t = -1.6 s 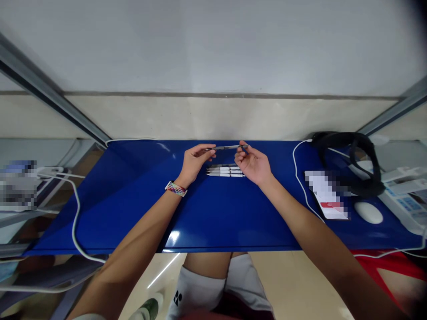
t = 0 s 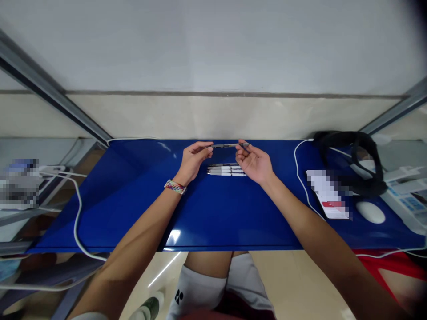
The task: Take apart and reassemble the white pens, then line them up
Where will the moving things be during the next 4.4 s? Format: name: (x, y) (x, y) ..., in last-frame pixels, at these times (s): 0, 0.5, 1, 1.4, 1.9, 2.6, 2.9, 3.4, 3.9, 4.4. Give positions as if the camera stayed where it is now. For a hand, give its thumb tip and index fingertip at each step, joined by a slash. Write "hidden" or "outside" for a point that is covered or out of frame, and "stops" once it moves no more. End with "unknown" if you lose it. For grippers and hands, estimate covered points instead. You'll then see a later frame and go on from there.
dark grey pen: (226, 146) (227, 146) (227, 146) (228, 146) (228, 144) (229, 156) (229, 160) stops
left hand: (214, 149)/(212, 144) (213, 149)/(212, 144) (213, 149)/(212, 143) (214, 149)/(213, 144) (214, 149)/(212, 144) (218, 156)/(219, 158) (218, 159)/(219, 161) (218, 155)/(219, 157) (214, 151)/(220, 154) (212, 150)/(216, 154)
right hand: (246, 146)/(241, 142) (246, 145)/(240, 142) (246, 145)/(242, 142) (251, 143)/(242, 141) (249, 141)/(240, 141) (240, 156)/(238, 156) (239, 160)/(236, 161) (241, 154)/(237, 156) (239, 155)/(234, 150) (237, 153)/(232, 152)

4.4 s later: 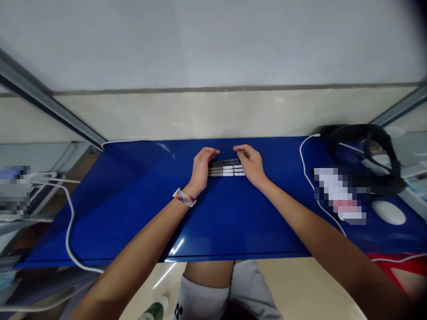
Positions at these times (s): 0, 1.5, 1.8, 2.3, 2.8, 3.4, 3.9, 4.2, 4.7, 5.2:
white pen: (227, 174) (223, 180) (227, 182) (227, 182) (227, 182) (227, 182) (227, 182) (227, 182) (223, 182) (228, 186)
left hand: (212, 150)/(217, 154) (207, 149)/(211, 155) (209, 150)/(212, 155) (211, 151)/(214, 155) (222, 166)/(229, 165) (222, 164)/(226, 163) (215, 153)/(219, 159) (212, 150)/(216, 159) (201, 147)/(206, 154) (204, 145)/(208, 155)
right hand: (239, 152)/(233, 151) (224, 182)/(218, 184) (229, 186)/(222, 181) (234, 174)/(229, 166) (243, 166)/(237, 164) (245, 166)/(239, 166) (244, 158)/(238, 157) (243, 157)/(236, 159) (228, 188)/(223, 190) (232, 186)/(235, 187)

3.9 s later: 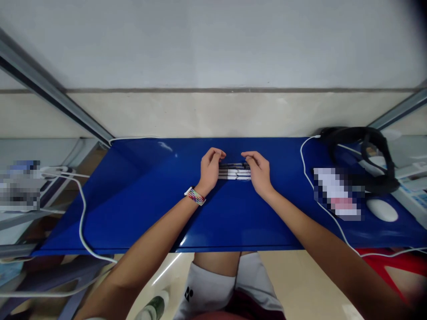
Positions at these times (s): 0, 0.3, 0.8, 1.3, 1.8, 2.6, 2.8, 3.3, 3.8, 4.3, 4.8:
white pen: (234, 178) (234, 178) (228, 178) (233, 182) (240, 160) (239, 155) (241, 153) (238, 154) (238, 152) (240, 148) (242, 147)
left hand: (220, 151)/(224, 157) (217, 149)/(221, 157) (207, 145)/(211, 152) (209, 143)/(213, 153) (233, 160)/(235, 158) (226, 149)/(224, 153) (225, 149)/(221, 160) (227, 156)/(225, 154) (223, 151)/(218, 153) (218, 151)/(214, 147) (216, 148)/(211, 144)
right hand: (248, 157)/(242, 156) (246, 156)/(239, 157) (232, 185)/(228, 186) (236, 183)/(239, 184) (244, 159)/(244, 159) (248, 156)/(247, 153) (249, 154)/(249, 151) (248, 153)/(249, 151) (249, 152)/(249, 150) (254, 149)/(254, 146) (259, 147)/(257, 144)

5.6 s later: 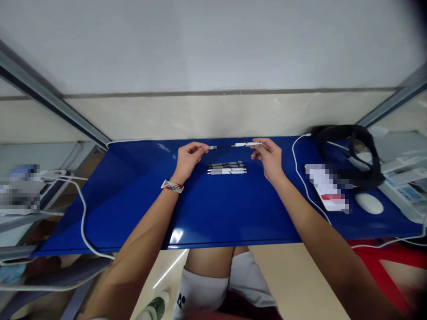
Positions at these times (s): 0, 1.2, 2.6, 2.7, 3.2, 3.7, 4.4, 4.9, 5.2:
white pen: (236, 145) (226, 151) (230, 152) (230, 152) (228, 148) stops
left hand: (208, 146)/(208, 148) (216, 147)/(209, 153) (218, 151)/(218, 154) (220, 152)/(219, 152) (218, 151)/(215, 145) (219, 152)/(216, 147) stops
right hand: (254, 145)/(254, 141) (240, 155)/(238, 151) (243, 152)/(241, 149) (244, 152)/(242, 149) (249, 145)/(241, 144) (250, 141)/(244, 143) stops

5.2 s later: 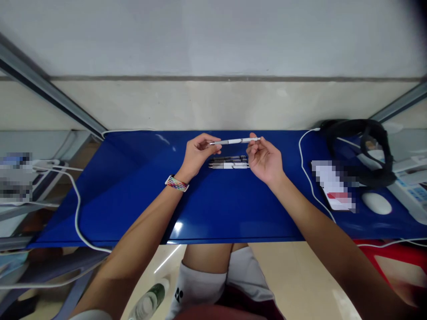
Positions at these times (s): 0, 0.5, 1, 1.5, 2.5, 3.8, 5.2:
white pen: (234, 141) (234, 140) (231, 147) (230, 154) stops
white pen: (229, 167) (229, 167) (229, 167) (229, 167) (229, 167) (234, 153) (231, 145)
left hand: (223, 147)/(219, 142) (222, 146)/(218, 142) (219, 148)/(221, 148) (216, 155)/(220, 156) (213, 142)/(219, 146) (226, 146)/(228, 153) (217, 138)/(217, 155)
right hand: (257, 136)/(251, 137) (258, 135)/(248, 136) (246, 150)/(240, 145) (243, 152)/(239, 153) (244, 146)/(237, 145) (237, 154)/(236, 156) (244, 145)/(246, 142)

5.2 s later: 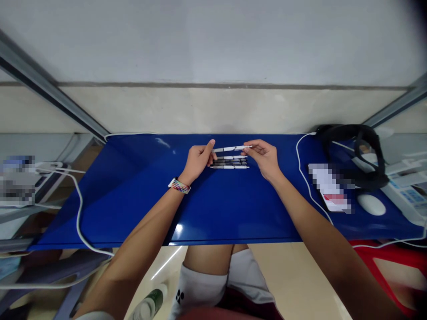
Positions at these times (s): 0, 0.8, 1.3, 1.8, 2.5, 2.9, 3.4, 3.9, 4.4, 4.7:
white pen: (231, 148) (230, 151) (232, 149) (231, 146) (236, 144) (237, 143) (237, 142) (237, 141) (233, 146) (229, 149)
left hand: (217, 141)/(217, 157) (215, 145)/(215, 159) (218, 148)/(217, 151) (215, 144)/(213, 151) (212, 147)/(210, 144) (210, 145)/(209, 142) (209, 144)/(208, 144) (209, 143)/(208, 145) (214, 146)/(212, 150) (215, 145)/(212, 157)
right hand: (243, 149)/(245, 146) (245, 148)/(245, 145) (245, 147)/(245, 145) (248, 146)/(248, 143) (255, 144)/(254, 140) (256, 143)/(255, 140) (256, 144)/(256, 140) (256, 143)/(256, 139) (250, 145)/(249, 142) (244, 149)/(243, 146)

